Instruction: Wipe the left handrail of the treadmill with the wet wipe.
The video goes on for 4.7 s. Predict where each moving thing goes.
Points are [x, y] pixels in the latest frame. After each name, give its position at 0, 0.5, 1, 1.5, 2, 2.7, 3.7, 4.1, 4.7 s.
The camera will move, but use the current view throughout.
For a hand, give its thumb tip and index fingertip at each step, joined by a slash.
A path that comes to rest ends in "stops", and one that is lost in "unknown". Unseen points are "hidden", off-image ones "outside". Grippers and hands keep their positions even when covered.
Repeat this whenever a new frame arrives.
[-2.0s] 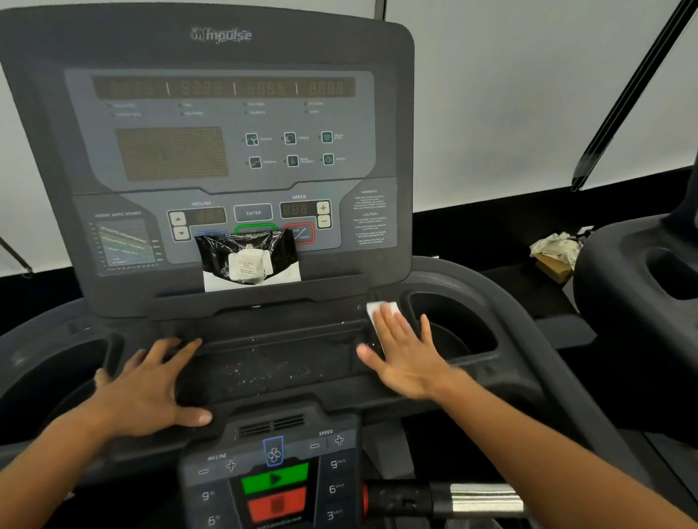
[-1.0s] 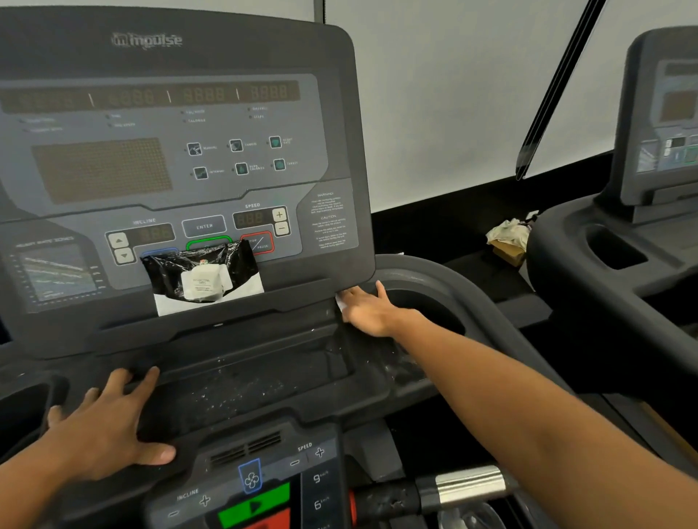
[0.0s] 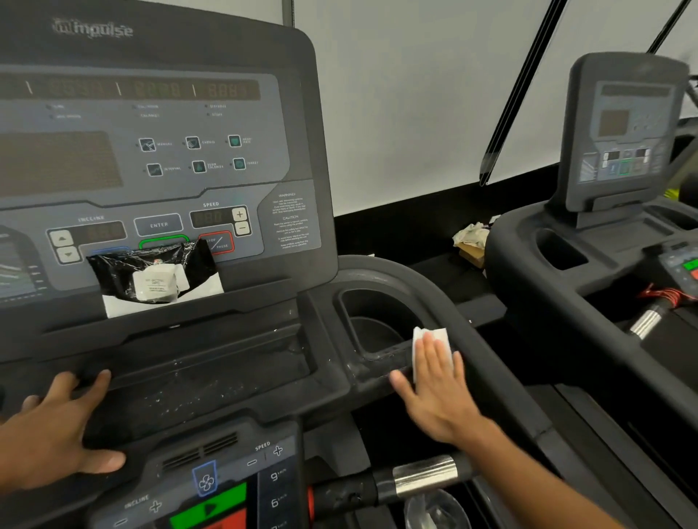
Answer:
white wet wipe: [431, 345] [348, 360] [332, 351] [345, 351] [320, 303] [314, 302] [309, 338] [291, 334] [96, 375]
left hand: [113, 464]/[90, 383] [125, 456]/[102, 369] [126, 453]/[103, 367] [129, 458]/[103, 366] [129, 457]/[104, 366] [125, 460]/[103, 369] [126, 459]/[105, 367] [125, 457]/[98, 366] [86, 474]/[10, 417]
right hand: [392, 376]/[417, 334] [332, 388]/[337, 348] [307, 393]/[323, 341] [319, 398]/[337, 345] [312, 329]/[314, 300] [289, 332]/[298, 294] [287, 382]/[300, 332] [278, 380]/[283, 332] [100, 430]/[85, 381]

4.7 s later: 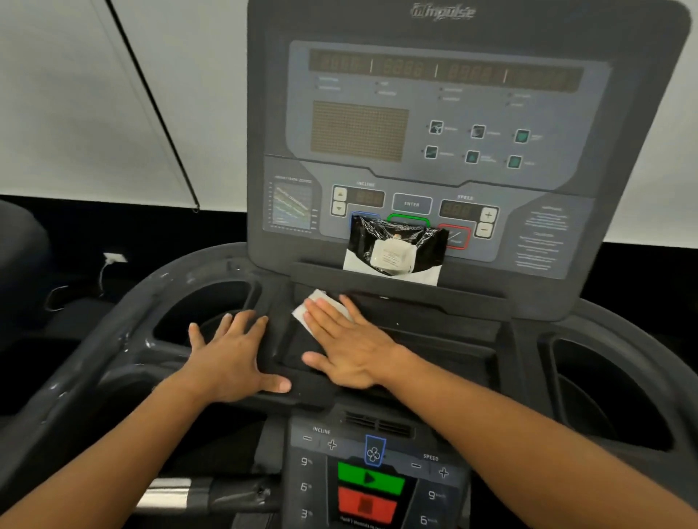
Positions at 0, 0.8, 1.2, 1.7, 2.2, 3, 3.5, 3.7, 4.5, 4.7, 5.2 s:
white wet wipe: [317, 309] [483, 345] [365, 320] [474, 366] [378, 360] [492, 408] [440, 403] [479, 411] [351, 319] [408, 321] [309, 309]
left hand: [291, 380]/[263, 310] [290, 376]/[266, 312] [287, 379]/[267, 314] [289, 382]/[269, 318] [288, 384]/[269, 318] [272, 392]/[267, 319] stops
right hand: [308, 353]/[308, 308] [472, 400]/[470, 354] [353, 370]/[351, 326] [485, 413]/[458, 362] [397, 396]/[365, 375] [516, 427]/[477, 412] [466, 421]/[430, 422] [522, 450]/[473, 429] [354, 361]/[342, 319] [406, 363]/[403, 313] [305, 344]/[299, 302]

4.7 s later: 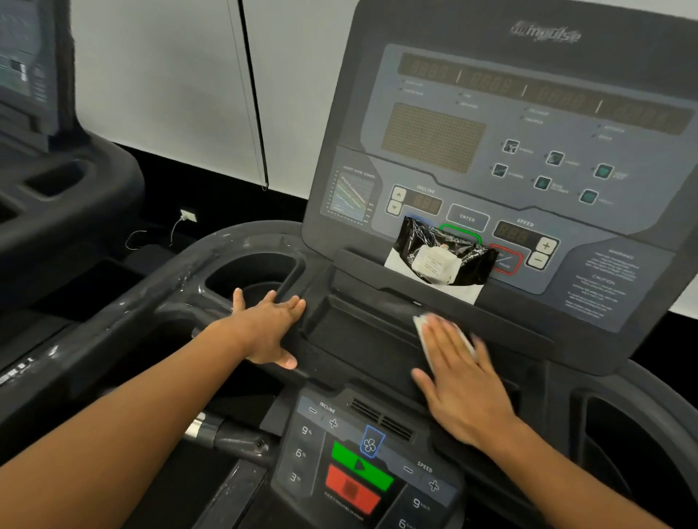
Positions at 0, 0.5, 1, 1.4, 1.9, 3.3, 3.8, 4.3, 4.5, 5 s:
white wet wipe: [436, 334] [344, 297] [381, 352] [363, 360] [367, 360] [313, 326] [318, 314] [269, 334] [261, 327] [308, 251]
left hand: [292, 361]/[302, 296] [296, 361]/[294, 294] [277, 355]/[279, 297] [276, 354]/[289, 296] [276, 354]/[289, 299] [271, 352]/[286, 300] [273, 354]/[288, 301] [239, 346]/[263, 307] [206, 314]/[223, 274] [184, 309]/[195, 253]
right hand: [424, 373]/[434, 325] [332, 327]/[336, 289] [394, 386]/[372, 357] [381, 381]/[352, 366] [380, 372]/[356, 362] [281, 350]/[302, 333] [267, 344]/[310, 316] [226, 368]/[260, 335] [207, 357]/[256, 340] [274, 264]/[318, 253]

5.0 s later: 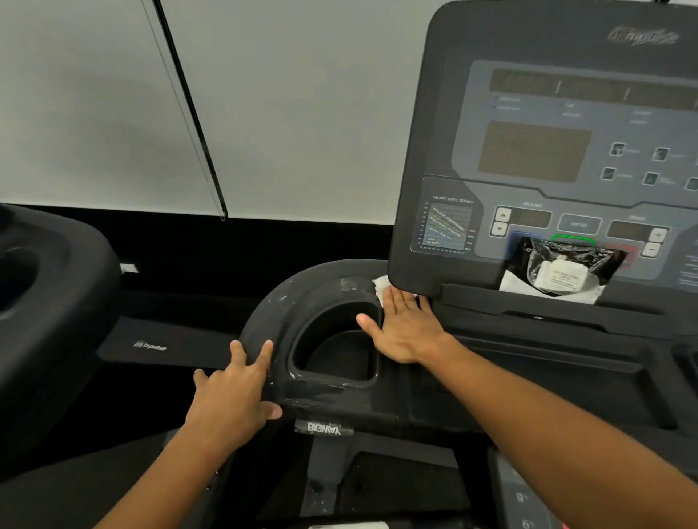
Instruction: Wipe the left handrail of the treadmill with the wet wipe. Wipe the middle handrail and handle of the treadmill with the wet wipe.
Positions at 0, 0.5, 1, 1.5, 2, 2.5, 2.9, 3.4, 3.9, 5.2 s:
white wet wipe: [386, 290] [392, 380] [388, 336] [347, 285] [382, 291] [382, 286] [273, 292] [300, 278] [240, 389] [244, 399]
left hand: [279, 403]/[263, 331] [278, 403]/[262, 331] [276, 404]/[263, 330] [275, 405]/[265, 327] [277, 405]/[265, 328] [277, 405]/[264, 328] [274, 407]/[261, 333] [227, 498]/[204, 467] [226, 503]/[197, 484] outside
right hand: [361, 316]/[390, 287] [355, 448]/[380, 380] [343, 363]/[380, 325] [311, 304]/[337, 291] [359, 312]/[376, 306] [349, 312]/[376, 283] [256, 331]/[255, 301] [288, 296]/[281, 280] [220, 425]/[198, 398] [200, 464]/[223, 390]

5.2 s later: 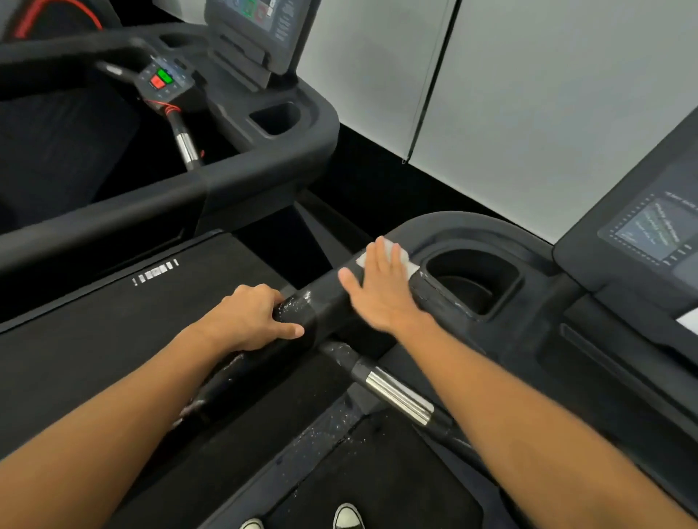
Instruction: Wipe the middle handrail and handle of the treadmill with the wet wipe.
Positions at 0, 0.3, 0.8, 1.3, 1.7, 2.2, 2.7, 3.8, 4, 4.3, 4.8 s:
white wet wipe: [387, 260] [393, 254] [470, 318] [483, 330] [418, 268] [416, 246] [324, 295] [298, 304] [257, 331] [265, 308] [276, 308]
left hand: [304, 329]/[278, 315] [303, 334]/[281, 316] [303, 332]/[278, 316] [303, 334]/[274, 315] [304, 332]/[279, 315] [304, 333]/[274, 316] [274, 366]/[264, 333] [180, 440]/[174, 393] [138, 467]/[139, 392] [130, 471]/[136, 407] [84, 486]/[124, 415]
right hand: [344, 275]/[374, 248] [353, 251]/[382, 239] [444, 339]/[463, 303] [438, 339]/[469, 308] [379, 266]/[400, 244] [388, 250]/[401, 238] [299, 321]/[298, 298] [286, 316]/[280, 314] [218, 367]/[221, 355] [262, 340]/[252, 315] [273, 353]/[267, 312]

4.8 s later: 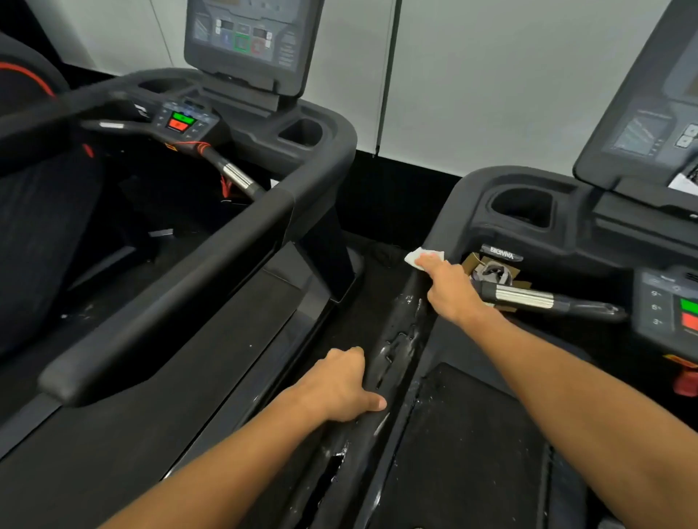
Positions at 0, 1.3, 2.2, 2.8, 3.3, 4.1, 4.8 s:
white wet wipe: [423, 259] [351, 378] [328, 422] outside [332, 484] outside [437, 290]
left hand: [384, 407]/[362, 366] [305, 424]/[315, 385] [319, 368]/[331, 388] [357, 360]/[347, 394] [359, 355]/[349, 405] [389, 363]/[371, 362] [358, 382]/[368, 339]
right hand: [436, 291]/[413, 266] [379, 421]/[337, 394] [354, 468]/[305, 437] outside outside/[326, 484] outside/[345, 518] [405, 300]/[442, 290]

